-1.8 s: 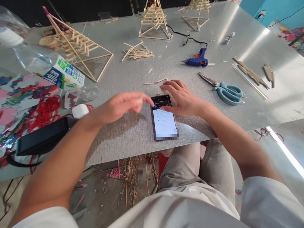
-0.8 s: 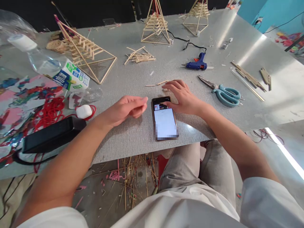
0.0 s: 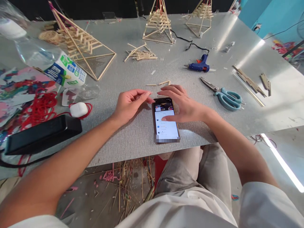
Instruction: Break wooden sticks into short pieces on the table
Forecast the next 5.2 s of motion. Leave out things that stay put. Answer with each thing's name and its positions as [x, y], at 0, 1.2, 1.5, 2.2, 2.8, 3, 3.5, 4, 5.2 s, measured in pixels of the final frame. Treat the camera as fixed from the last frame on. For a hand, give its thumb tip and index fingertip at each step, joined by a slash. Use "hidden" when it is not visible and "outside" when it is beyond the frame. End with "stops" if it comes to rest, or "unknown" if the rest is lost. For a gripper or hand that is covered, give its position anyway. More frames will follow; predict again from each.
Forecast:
short wooden stick: hidden [143, 92] [142, 97] [140, 106] [146, 115] [146, 116] [152, 114] [152, 115] [153, 102]
left hand: [151, 93]/[151, 96] [148, 91]/[152, 95] [148, 93]/[149, 99] [146, 95]/[146, 101] [150, 98]/[156, 90] [152, 101]/[157, 91] [156, 103]/[158, 93] [155, 105]/[156, 92] [155, 106]/[153, 92]
right hand: [163, 121]/[157, 95] [162, 114]/[158, 95] [163, 119]/[157, 97] [163, 107]/[158, 93] [156, 100]/[154, 100] [158, 99]/[154, 101] [160, 98]/[155, 102] [159, 100]/[156, 102] [158, 99]/[158, 102]

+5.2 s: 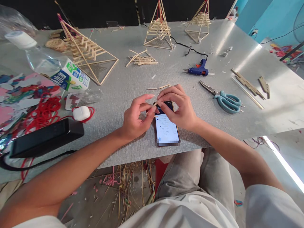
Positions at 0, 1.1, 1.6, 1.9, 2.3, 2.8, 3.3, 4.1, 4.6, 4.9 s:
short wooden stick: [154, 105] [148, 108] [145, 104] [146, 106] [142, 107] [149, 108] [144, 97] [142, 93] [148, 110] [149, 108]
left hand: [155, 109]/[154, 96] [147, 97]/[147, 93] [145, 91]/[142, 92] [146, 92]/[142, 92] [144, 92]/[142, 92] [148, 95]/[144, 91] [144, 90]/[145, 89] [145, 94]/[147, 90] [152, 98]/[153, 97] [154, 98]/[150, 99]
right hand: [158, 103]/[159, 106] [154, 129]/[155, 127] [164, 136]/[157, 95] [162, 123]/[156, 91] [165, 129]/[165, 131] [158, 118]/[157, 104] [161, 118]/[158, 99] [162, 116]/[159, 99] [165, 138]/[153, 103] [165, 138]/[154, 103]

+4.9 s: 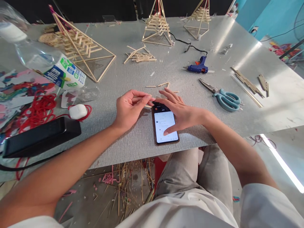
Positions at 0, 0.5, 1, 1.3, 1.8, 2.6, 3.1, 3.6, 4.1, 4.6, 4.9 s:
short wooden stick: [147, 106] [147, 107] [145, 90] [144, 90] [142, 91] [151, 98] [154, 107] [157, 103] [156, 105] [159, 105] [160, 105]
left hand: [152, 96]/[148, 98] [153, 98]/[140, 106] [146, 90]/[148, 94] [146, 92]/[148, 93] [145, 91]/[148, 93] [155, 99]/[155, 99] [156, 102]/[154, 104] [153, 104]/[146, 112] [154, 106]/[150, 114] [155, 107]/[155, 113] [156, 108]/[157, 112]
right hand: [164, 136]/[152, 101] [164, 136]/[152, 101] [164, 136]/[152, 101] [165, 109]/[157, 96] [166, 108]/[157, 96] [160, 104]/[159, 101] [159, 103]/[157, 105] [159, 104]/[158, 106] [157, 107]/[157, 110] [161, 107]/[160, 112] [161, 107]/[161, 112]

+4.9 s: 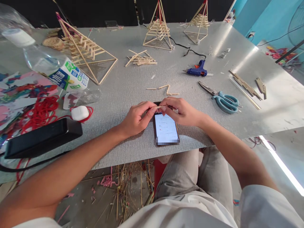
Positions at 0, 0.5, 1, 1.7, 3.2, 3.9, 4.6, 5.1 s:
short wooden stick: [161, 107] [161, 107] [159, 109] [160, 107] [156, 107] [156, 113] [157, 109] [156, 109]
left hand: [157, 109]/[157, 114] [157, 109]/[156, 115] [157, 109]/[153, 118] [156, 108]/[156, 116] [155, 106]/[154, 115] [156, 108]/[153, 116] [157, 111]/[150, 119] [157, 113]/[154, 119]
right hand: [162, 109]/[161, 114] [160, 110]/[161, 114] [160, 110]/[161, 115] [159, 110]/[160, 115] [157, 108]/[161, 111] [158, 107]/[157, 109] [158, 108]/[158, 111] [160, 104]/[160, 107]

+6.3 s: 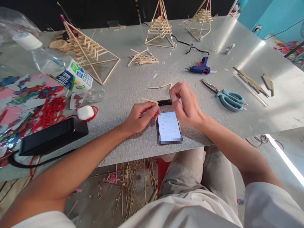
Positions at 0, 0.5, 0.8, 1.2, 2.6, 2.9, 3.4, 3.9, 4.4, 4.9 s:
short wooden stick: [150, 101] [146, 94] [150, 98] [146, 91] [145, 92] [145, 92] [145, 90] [145, 97] stops
left hand: [158, 106]/[156, 118] [152, 101]/[148, 113] [157, 104]/[153, 115] [155, 99]/[157, 105] [154, 97]/[155, 102] [153, 97]/[154, 103] [153, 95]/[156, 94] [156, 96]/[152, 98] [156, 97]/[153, 99] [155, 98]/[152, 101]
right hand: [175, 96]/[174, 101] [152, 142]/[142, 136] [159, 107]/[156, 106] [166, 121]/[161, 99] [166, 112]/[162, 91] [165, 113]/[161, 92] [166, 115]/[160, 95] [166, 117]/[159, 96] [166, 120]/[158, 98] [166, 120]/[159, 97]

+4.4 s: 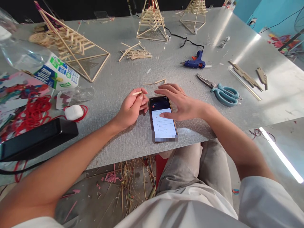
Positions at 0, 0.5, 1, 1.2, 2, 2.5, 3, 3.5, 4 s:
short wooden stick: [137, 93] [137, 94] [134, 93] [133, 91] [132, 89] [137, 88] stops
left hand: [149, 93]/[146, 96] [148, 95]/[145, 98] [146, 94]/[142, 95] [144, 93]/[141, 93] [143, 90]/[145, 94] [146, 94]/[149, 97] [145, 93]/[144, 101] [145, 93]/[147, 97] [145, 91]/[145, 97]

